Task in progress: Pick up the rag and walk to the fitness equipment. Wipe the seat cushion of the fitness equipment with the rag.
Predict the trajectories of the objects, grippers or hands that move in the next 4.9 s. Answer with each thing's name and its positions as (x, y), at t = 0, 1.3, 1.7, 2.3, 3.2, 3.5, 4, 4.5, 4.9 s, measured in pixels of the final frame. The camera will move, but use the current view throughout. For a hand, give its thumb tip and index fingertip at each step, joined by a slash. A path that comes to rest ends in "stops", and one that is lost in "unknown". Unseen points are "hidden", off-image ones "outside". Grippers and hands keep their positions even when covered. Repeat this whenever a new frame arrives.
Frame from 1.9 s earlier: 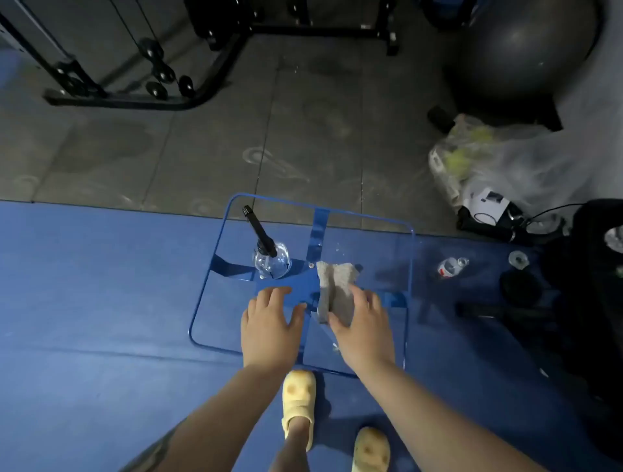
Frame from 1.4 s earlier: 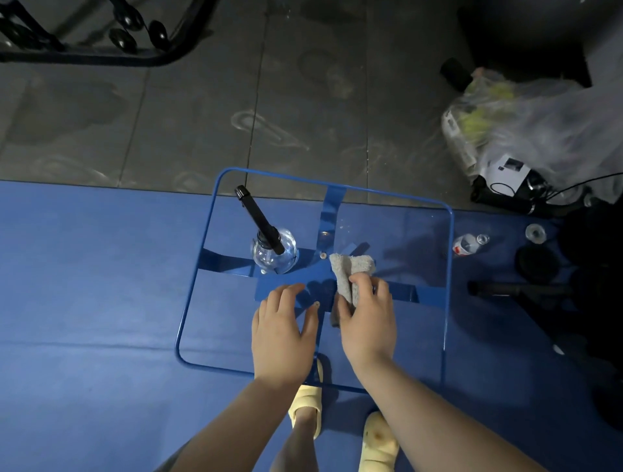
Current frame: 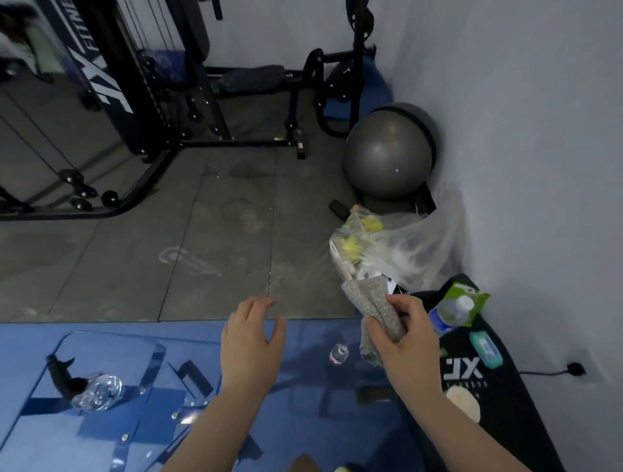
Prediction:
gray rag: (375, 316) (291, 75) (287, 40) (291, 19) (285, 36) (278, 48) (271, 76) (275, 83) (277, 77)
left hand: (280, 319)/(276, 300) (257, 83)/(253, 77) (255, 47)/(252, 43) (268, 21)/(266, 19) (262, 37)/(260, 38) (259, 50)/(256, 51) (264, 80)/(260, 81) stops
right hand: (368, 322)/(385, 301) (288, 78)/(296, 66) (284, 42)/(290, 31) (289, 20)/(295, 12) (285, 36)/(284, 33) (278, 47)/(277, 45) (275, 77)/(271, 75) (282, 82)/(275, 84) (283, 78)/(275, 77)

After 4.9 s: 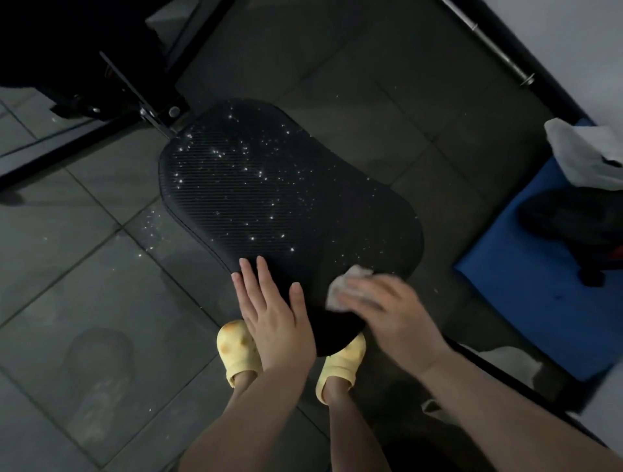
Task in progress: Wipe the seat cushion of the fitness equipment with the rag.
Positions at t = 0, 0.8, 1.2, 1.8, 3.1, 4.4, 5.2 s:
gray rag: (350, 288) (352, 252) (351, 202) (365, 237) (267, 218) (381, 184) (301, 225)
left hand: (292, 284)/(258, 258) (295, 276)/(260, 259) (295, 274)/(260, 256) (261, 290)/(234, 259) (258, 288)/(225, 255) (321, 244)/(315, 215) (273, 266)/(253, 236)
right hand: (367, 308)/(340, 288) (367, 271)/(341, 251) (359, 228)/(343, 197) (373, 266)/(355, 233) (289, 230)/(256, 217) (392, 208)/(382, 175) (307, 247)/(284, 226)

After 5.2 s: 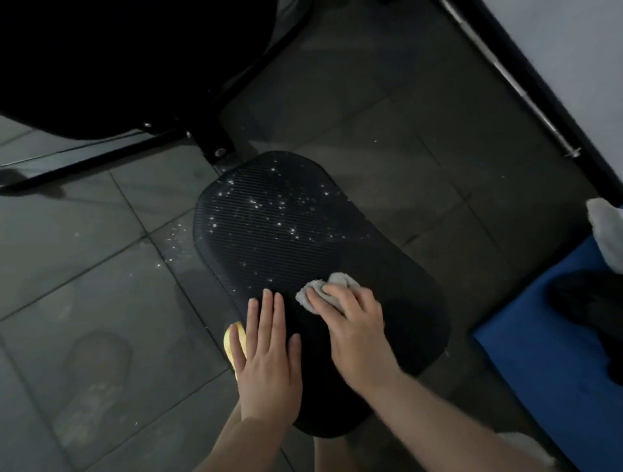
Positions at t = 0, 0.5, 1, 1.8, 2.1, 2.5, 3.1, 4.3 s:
gray rag: (326, 293) (293, 261) (311, 230) (269, 280) (288, 281) (264, 262) (243, 272) (342, 201)
left hand: (291, 331)/(276, 294) (281, 325)/(255, 291) (281, 325)/(255, 291) (284, 327)/(243, 296) (284, 331)/(223, 302) (283, 331)/(213, 304) (275, 315)/(221, 282) (267, 262)/(240, 236)
right hand: (328, 317)/(309, 290) (308, 278)/(285, 264) (310, 243)/(308, 233) (267, 286)/(274, 284) (290, 291)/(290, 285) (270, 269)/(267, 263) (242, 286)/(235, 279) (345, 196)/(345, 191)

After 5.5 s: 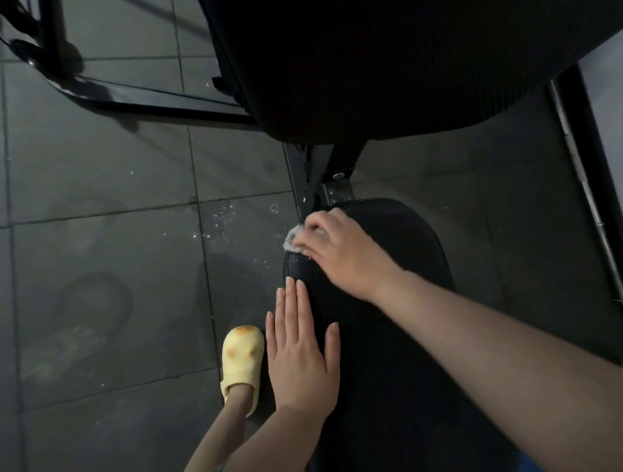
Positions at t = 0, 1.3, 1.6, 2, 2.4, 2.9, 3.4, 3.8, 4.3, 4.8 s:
gray rag: (300, 239) (338, 185) (344, 189) (331, 192) (338, 189) (326, 188) (347, 194) (398, 203) (439, 253) (461, 307)
left hand: (330, 324)/(298, 284) (336, 257)/(310, 222) (337, 257)/(312, 221) (336, 256)/(311, 221) (336, 258)/(311, 222) (336, 258)/(311, 223) (337, 257)/(313, 223) (339, 259)/(321, 220) (424, 316)/(426, 277) (422, 323)/(426, 287)
right hand: (310, 247)/(299, 238) (343, 186)/(338, 179) (342, 194)/(357, 184) (329, 192)/(349, 179) (338, 188)/(357, 176) (318, 181)/(340, 177) (335, 199)/(333, 192) (398, 194)/(389, 181) (448, 235)/(432, 232) (467, 295)/(457, 274)

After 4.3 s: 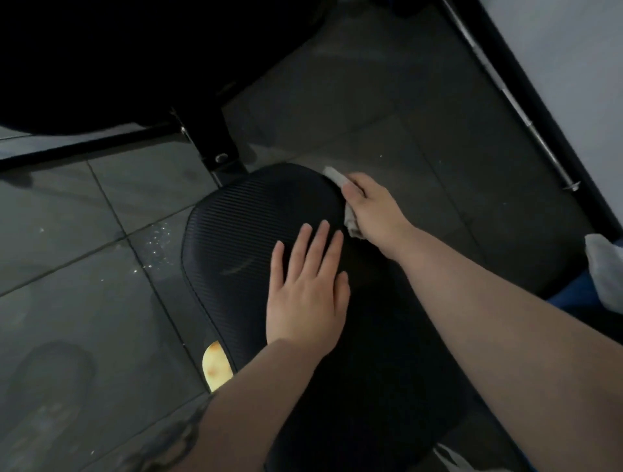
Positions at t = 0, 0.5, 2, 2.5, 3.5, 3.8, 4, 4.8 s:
gray rag: (346, 201) (380, 248) (463, 386) (406, 290) (244, 284) (237, 263) (207, 226) (317, 174)
left hand: (340, 271)/(332, 230) (340, 278)/(337, 240) (363, 328)/(364, 286) (318, 339)/(306, 292) (263, 366)/(229, 324) (261, 353)/(224, 313) (265, 343)/(223, 306) (264, 343)/(221, 307)
right hand: (344, 180)/(332, 183) (380, 234)/(367, 216) (490, 392)/(485, 369) (413, 312)/(410, 281) (259, 278)/(227, 266) (253, 270)/(232, 246) (225, 228)/(199, 212) (330, 175)/(330, 153)

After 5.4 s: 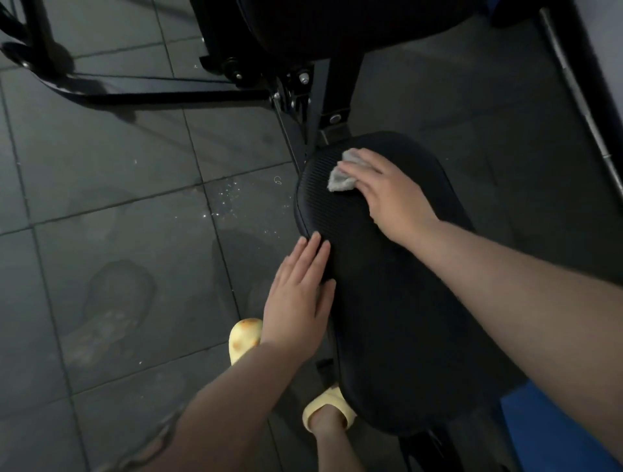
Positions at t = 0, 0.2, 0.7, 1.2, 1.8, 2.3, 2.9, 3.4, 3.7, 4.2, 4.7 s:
gray rag: (348, 171) (401, 222) (441, 343) (455, 438) (387, 442) (422, 413) (368, 329) (330, 345) (332, 386) (339, 387) (331, 335)
left hand: (331, 277)/(327, 238) (338, 265)/(337, 225) (376, 306)/(383, 260) (376, 304)/(383, 260) (374, 326)/(396, 288) (369, 333)/(380, 293) (350, 342)/(354, 306) (327, 334)/(311, 304) (334, 378)/(330, 358) (338, 376)/(332, 357) (331, 323)/(324, 308)
right hand: (358, 182)/(343, 164) (409, 237)/(402, 211) (441, 355)/(451, 326) (452, 434)/(488, 446) (390, 445)/(398, 461) (420, 424)/(439, 407) (359, 342)/(382, 324) (371, 290)/(369, 252) stops

